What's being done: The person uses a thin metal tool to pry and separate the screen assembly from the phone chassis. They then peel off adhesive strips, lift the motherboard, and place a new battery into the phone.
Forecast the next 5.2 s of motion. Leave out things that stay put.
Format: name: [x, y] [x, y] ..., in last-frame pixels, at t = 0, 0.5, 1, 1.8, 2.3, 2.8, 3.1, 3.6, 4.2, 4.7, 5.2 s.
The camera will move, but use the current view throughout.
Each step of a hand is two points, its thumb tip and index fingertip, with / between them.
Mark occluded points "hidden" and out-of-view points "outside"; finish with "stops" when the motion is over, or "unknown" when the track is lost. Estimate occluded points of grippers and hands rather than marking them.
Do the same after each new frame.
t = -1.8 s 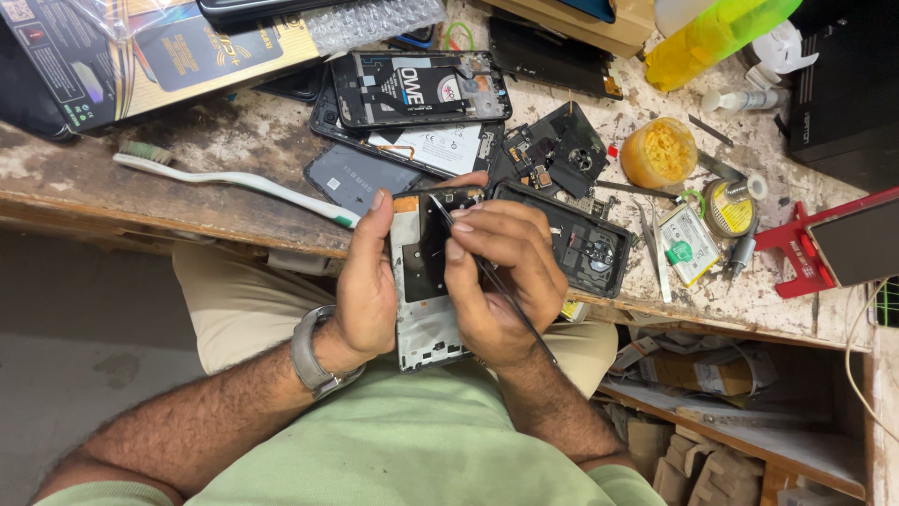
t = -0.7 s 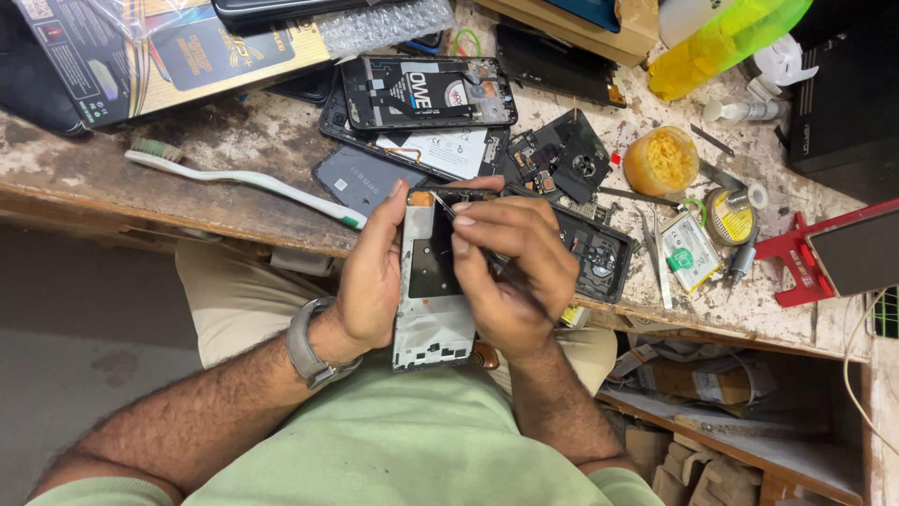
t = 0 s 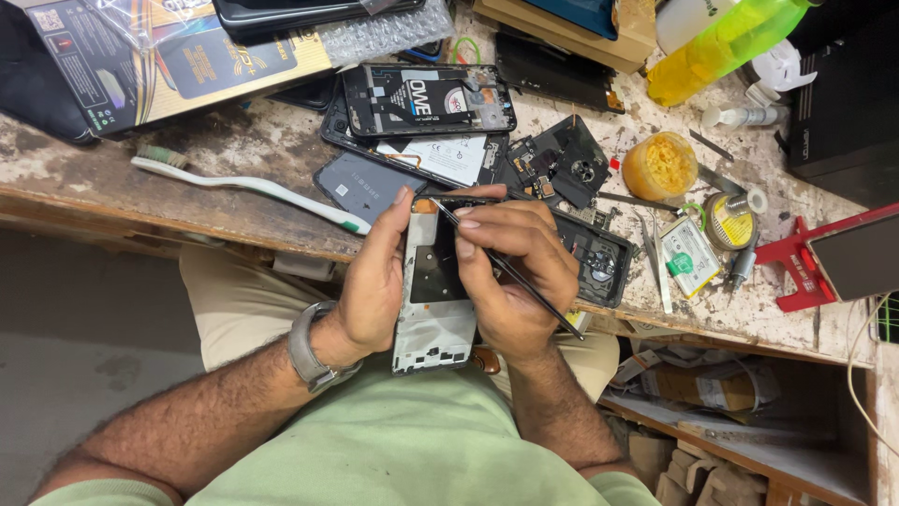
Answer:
phone chassis with silver and black plate: [438, 284] [431, 279] [420, 283] [417, 250] [407, 218] [393, 194] [72, 357] [175, 207] [219, 221] [245, 200] [250, 179]
thin black metal pry tool: [510, 270] [536, 254] [524, 265] hidden hidden [577, 238] [601, 291] [496, 351] [460, 344] [448, 370] [457, 245]
left hand: [400, 193]/[483, 196] [422, 177]/[474, 216] [426, 168]/[478, 210] [431, 137]/[464, 166] [438, 109]/[465, 144] [233, 68]/[395, 30] unknown
right hand: [463, 235]/[469, 232] [476, 222]/[481, 214] [464, 241]/[460, 232] [444, 239]/[439, 232] [421, 231]/[427, 224] [569, 241]/[579, 218] [602, 299]/[570, 278] [436, 318]/[448, 302] [401, 316]/[404, 311] [400, 321]/[401, 318] [396, 212]/[397, 210]

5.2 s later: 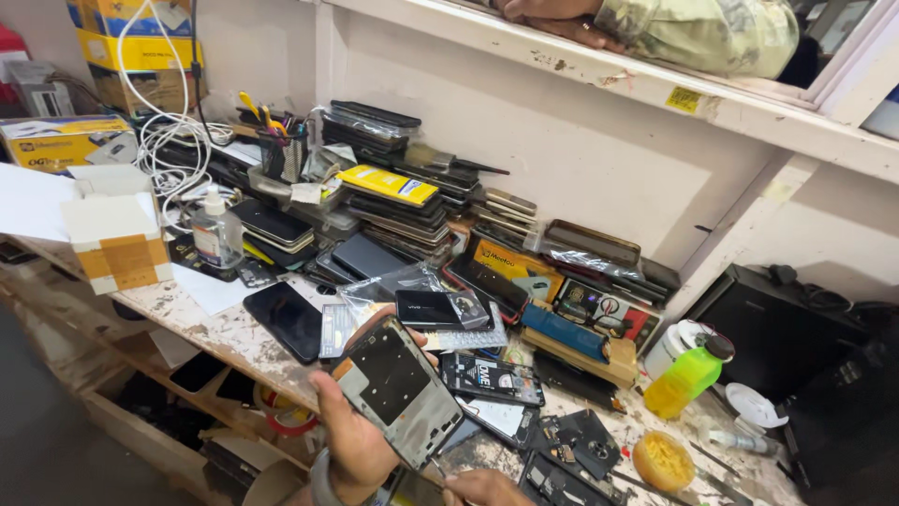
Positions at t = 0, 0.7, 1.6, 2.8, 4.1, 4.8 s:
phone chassis with silver and black plate: [398, 392] [363, 397] [344, 378] [348, 373] [369, 372] [336, 376]
thin black metal pry tool: [497, 498] [513, 409] [520, 394] hidden hidden [469, 410]
left hand: [307, 368]/[387, 312] [252, 367]/[352, 305] [237, 365]/[333, 311] [258, 349]/[347, 314] [279, 347]/[363, 314] [234, 365]/[322, 311]
right hand: [446, 489]/[447, 489] [490, 426]/[502, 419] [509, 402]/[520, 388] [474, 401]/[483, 384] [475, 410]/[487, 396] [454, 414]/[463, 390]

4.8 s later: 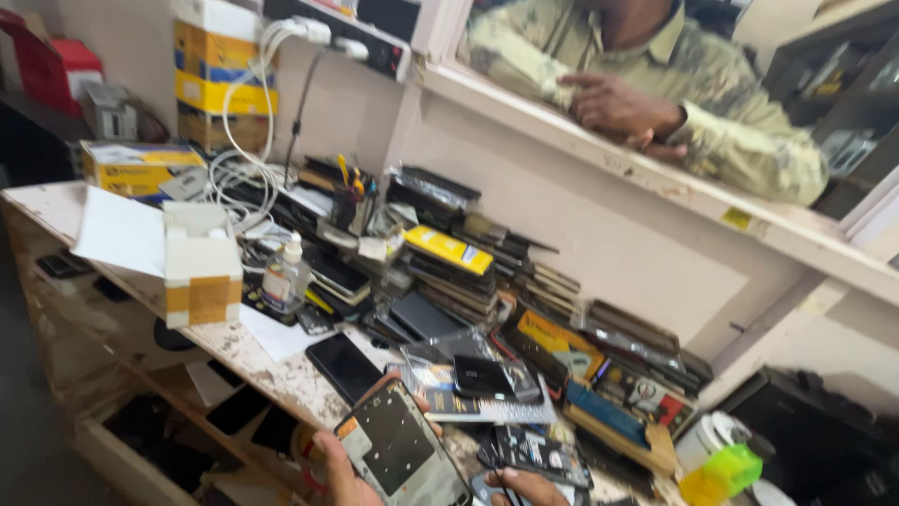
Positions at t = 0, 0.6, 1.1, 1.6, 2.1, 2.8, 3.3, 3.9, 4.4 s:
phone chassis with silver and black plate: [400, 450] [514, 477] [515, 490] outside outside outside outside outside outside
thin black metal pry tool: [508, 492] outside outside outside outside outside outside outside hidden
left hand: [308, 430]/[387, 379] [443, 437]/[517, 433] [441, 463]/[520, 457] [465, 459]/[529, 465] [473, 471]/[536, 470] outside [495, 503]/outside [497, 497]/outside outside
right hand: [492, 495]/[503, 470] outside outside outside outside outside outside outside outside

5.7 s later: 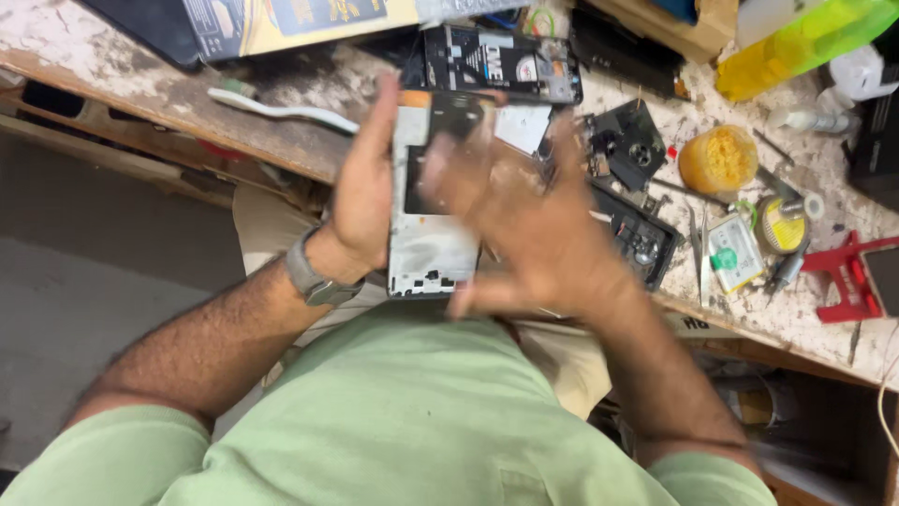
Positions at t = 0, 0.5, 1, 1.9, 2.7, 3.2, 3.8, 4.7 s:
phone chassis with silver and black plate: [438, 194] [468, 182] [475, 195] [480, 166] [482, 149] [464, 127] [491, 150] [481, 123]
left hand: [383, 69]/[482, 92] [439, 53]/[521, 110] [453, 67]/[554, 110] [422, 42]/[536, 67] [405, 20]/[538, 19] [384, 15]/[514, 2] [415, 17]/[543, 19] [394, 4]/[526, 2]
right hand: [444, 313]/[432, 177] [460, 359]/[428, 231] [447, 286]/[456, 174] [404, 298]/[445, 167] [398, 300]/[448, 158] [407, 317]/[438, 185] [425, 304]/[486, 174] [413, 323]/[457, 207]

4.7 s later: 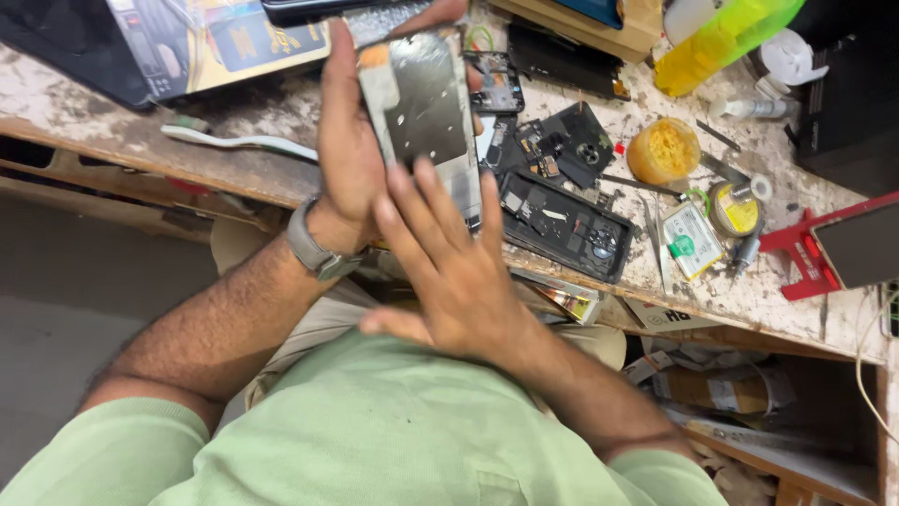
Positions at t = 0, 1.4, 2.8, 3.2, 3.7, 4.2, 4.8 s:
phone chassis with silver and black plate: [421, 134] [347, 140] [357, 140] [366, 147] [341, 146] [335, 146] [366, 167]
left hand: [324, 33]/[449, 21] [226, 45]/[359, 14] [221, 53]/[349, 68] [227, 57]/[359, 46] [239, 92]/[337, 68] [257, 82]/[360, 72] [272, 117]/[368, 96]
right hand: [377, 329]/[407, 213] [381, 309]/[395, 214] [382, 282]/[402, 158] [392, 265]/[416, 146] [387, 289]/[408, 180] [383, 304]/[401, 184] [388, 293]/[408, 183]

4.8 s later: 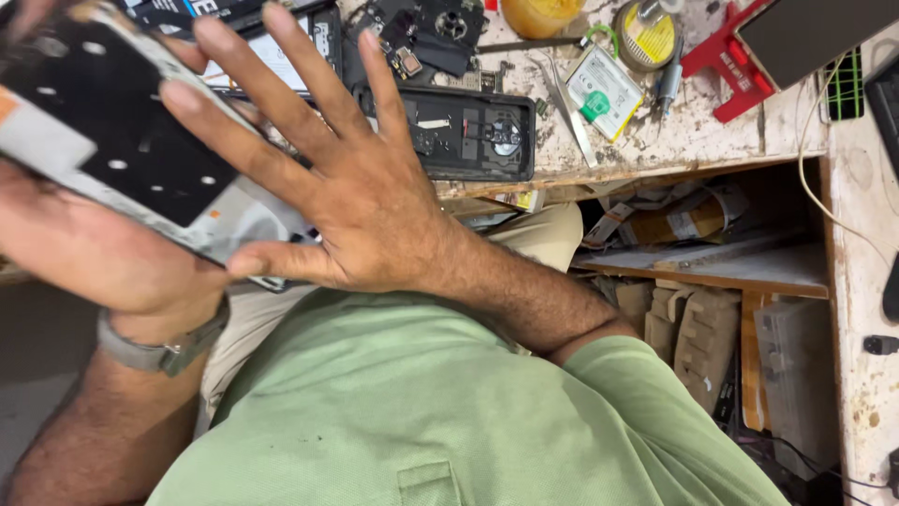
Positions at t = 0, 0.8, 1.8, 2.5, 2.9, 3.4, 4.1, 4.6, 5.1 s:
phone chassis with silver and black plate: [148, 148] [155, 162] [143, 125] [205, 153] [209, 152] [216, 45] [233, 110] [219, 115] [234, 142]
left hand: outside/[83, 46] outside/[66, 71] outside/[57, 23] outside outside outside outside outside [6, 104]/[141, 12]
right hand: [263, 286]/[228, 145] [251, 306]/[225, 149] [273, 181]/[266, 93] [222, 84]/outside [244, 85]/outside [336, 160]/[297, 100] [317, 92]/[322, 55] [301, 93]/[294, 83] [286, 126]/[288, 119]

